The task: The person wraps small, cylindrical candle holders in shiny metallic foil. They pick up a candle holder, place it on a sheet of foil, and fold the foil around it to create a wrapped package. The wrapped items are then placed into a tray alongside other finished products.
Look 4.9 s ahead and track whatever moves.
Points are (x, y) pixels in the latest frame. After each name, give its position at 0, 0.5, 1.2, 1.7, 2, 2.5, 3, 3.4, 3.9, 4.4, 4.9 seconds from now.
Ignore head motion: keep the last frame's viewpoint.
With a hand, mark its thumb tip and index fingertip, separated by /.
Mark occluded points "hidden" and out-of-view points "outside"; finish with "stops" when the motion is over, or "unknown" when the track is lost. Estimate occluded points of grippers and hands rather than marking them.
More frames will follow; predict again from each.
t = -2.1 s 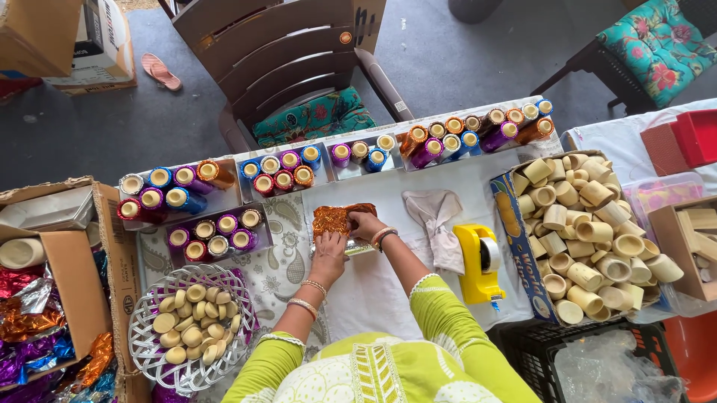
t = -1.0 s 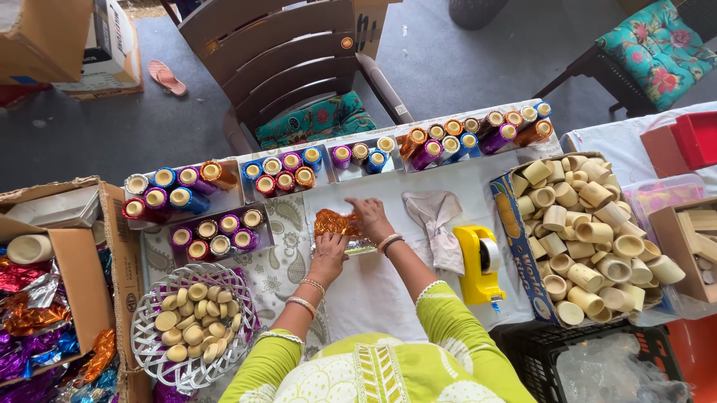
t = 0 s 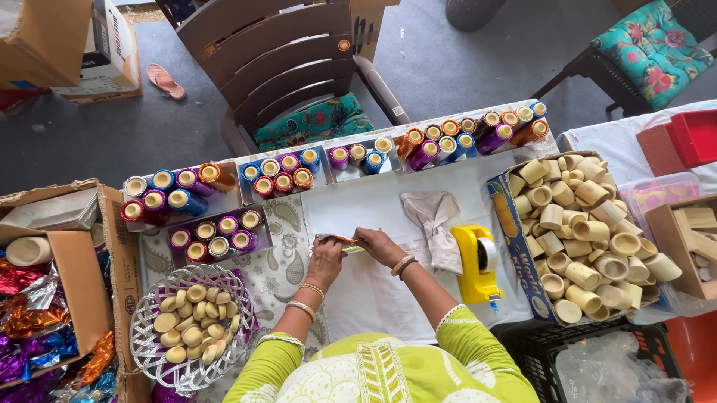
left hand: (344, 253)/(344, 243) (345, 252)/(342, 244) (328, 240)/(332, 231) (327, 258)/(331, 251) (323, 266)/(326, 259) (342, 247)/(344, 242) (340, 245)/(345, 238) (339, 244)/(344, 237) (337, 248)/(344, 239) (333, 251)/(345, 240) (329, 251)/(345, 239)
right hand: (356, 241)/(356, 239) (359, 252)/(356, 248) (362, 244)/(354, 243) (363, 241)/(352, 238) (361, 240)/(352, 238) (361, 242)/(350, 237) (372, 252)/(364, 247) (368, 232)/(366, 227) (352, 240)/(351, 228) stops

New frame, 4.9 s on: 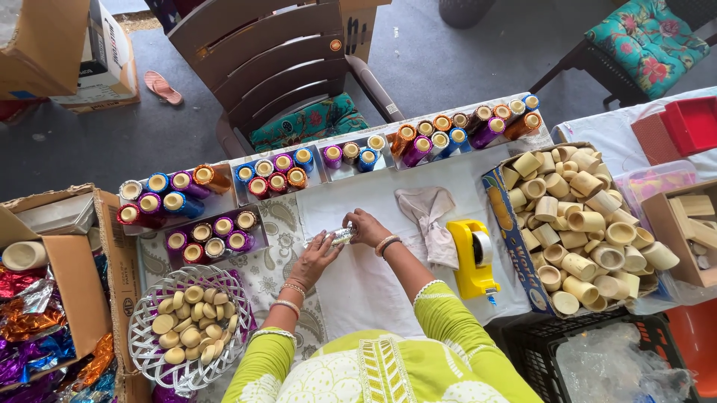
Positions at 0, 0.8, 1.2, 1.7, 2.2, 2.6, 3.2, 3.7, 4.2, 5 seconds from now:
left hand: (325, 254)/(341, 242) (342, 245)/(340, 234) (343, 242)/(342, 230) (335, 241)/(357, 230) (333, 241)/(361, 229) (332, 240)/(362, 228) (332, 239)/(361, 228) (332, 241)/(357, 223) (336, 240)/(351, 217) (338, 240)/(351, 217)
right hand: (350, 243)/(344, 225) (349, 241)/(344, 223) (388, 226)/(389, 216) (501, 281)/(508, 276) (494, 278)/(495, 275) (497, 282)/(496, 281) (500, 289)/(507, 286) (484, 298)/(491, 297) (378, 261)/(386, 256) (354, 234)/(362, 233)

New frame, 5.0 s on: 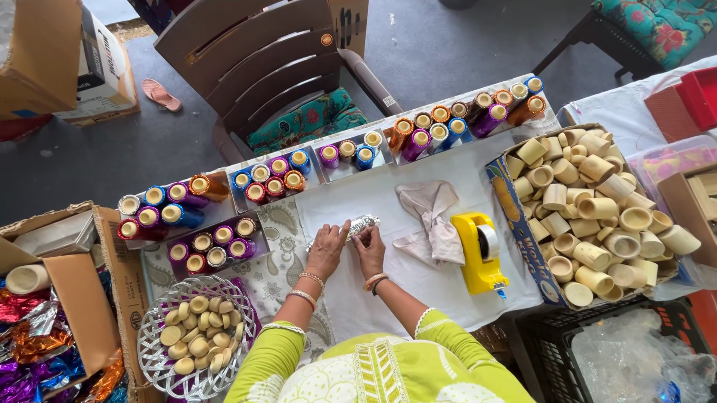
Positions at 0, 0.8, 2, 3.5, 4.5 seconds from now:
left hand: (337, 243)/(349, 220) (342, 243)/(347, 221) (346, 247)/(339, 227) (338, 233)/(336, 225) (332, 232)/(331, 224)
right hand: (354, 236)/(362, 234) (360, 236)/(366, 226) (356, 226)/(364, 205) (348, 232)/(349, 219) (343, 229)/(341, 221)

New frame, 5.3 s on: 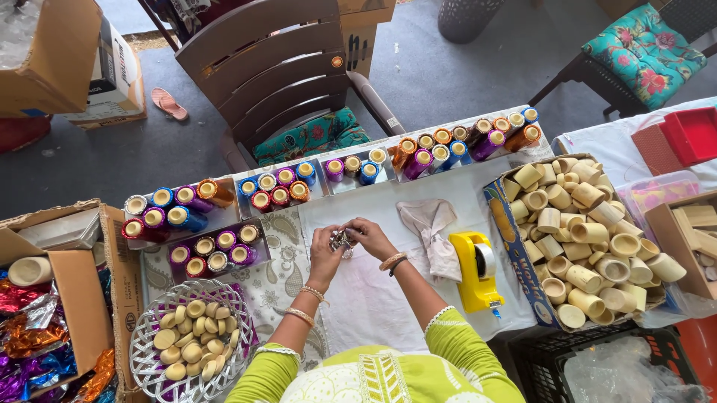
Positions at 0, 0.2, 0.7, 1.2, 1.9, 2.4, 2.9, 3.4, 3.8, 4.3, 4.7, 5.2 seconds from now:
left hand: (345, 247)/(338, 228) (342, 242)/(339, 229) (342, 240)/(339, 231) (340, 240)/(338, 233) (340, 239)/(339, 234) (339, 243)/(335, 230) (340, 247)/(338, 236) (342, 245)/(341, 234) (342, 245)/(339, 242) (342, 249)/(339, 243) (343, 253)/(342, 246) (341, 255)/(344, 238)
right hand: (347, 230)/(341, 230) (349, 232)/(345, 225) (349, 240)/(351, 228) (347, 238)/(348, 226) (348, 238)/(345, 230) (342, 243)/(336, 227) (344, 242)/(341, 235) (346, 241)/(346, 236) (348, 241)/(349, 238) (346, 246)/(345, 240) (351, 248)/(348, 243) (356, 256)/(346, 241)

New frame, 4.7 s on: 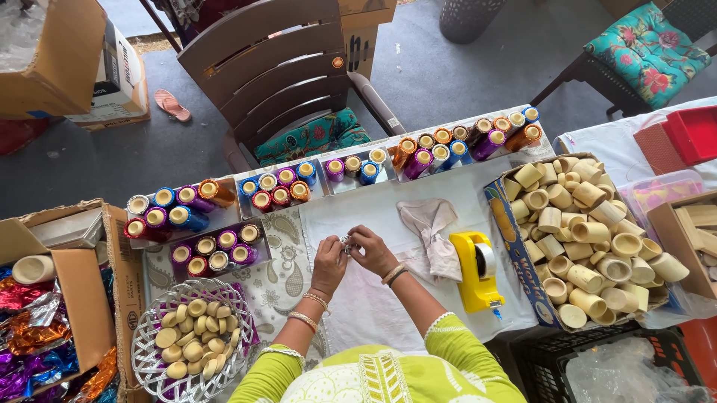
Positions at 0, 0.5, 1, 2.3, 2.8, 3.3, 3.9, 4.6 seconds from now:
right hand: (351, 247)/(348, 242) (356, 256)/(347, 240) (392, 253)/(387, 244) (498, 291)/(500, 289) (504, 297)/(508, 296) (502, 306)/(506, 304) (469, 315)/(473, 314) (348, 237)/(350, 238)

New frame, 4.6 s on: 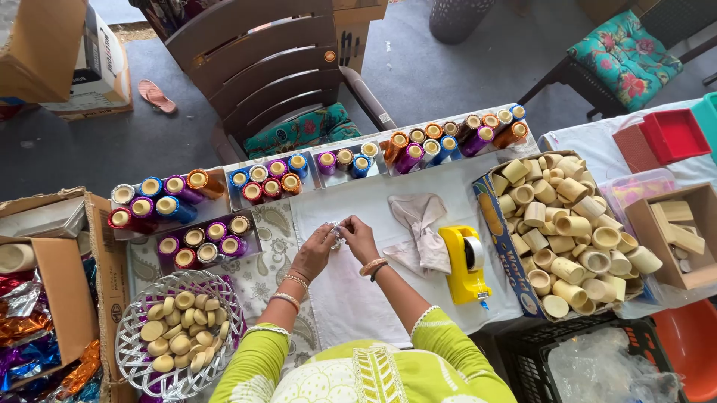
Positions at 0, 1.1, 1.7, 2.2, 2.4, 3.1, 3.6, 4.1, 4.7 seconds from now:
candle holder in orange and silver foil: (336, 234) (338, 233) (336, 228) (348, 225) (343, 226) stops
left hand: (331, 241)/(336, 230) (329, 244)/(335, 229) (342, 235)/(343, 215) (343, 246)/(339, 221) (339, 238)/(337, 214) (346, 240)/(339, 216) stops
right hand: (339, 226)/(341, 227) (340, 226)/(344, 222) (363, 228)/(359, 227) (348, 234)/(354, 214) (343, 236)/(346, 220) (345, 217)/(337, 210) (346, 214)/(340, 207) (335, 232)/(337, 219) (369, 214)/(364, 202)

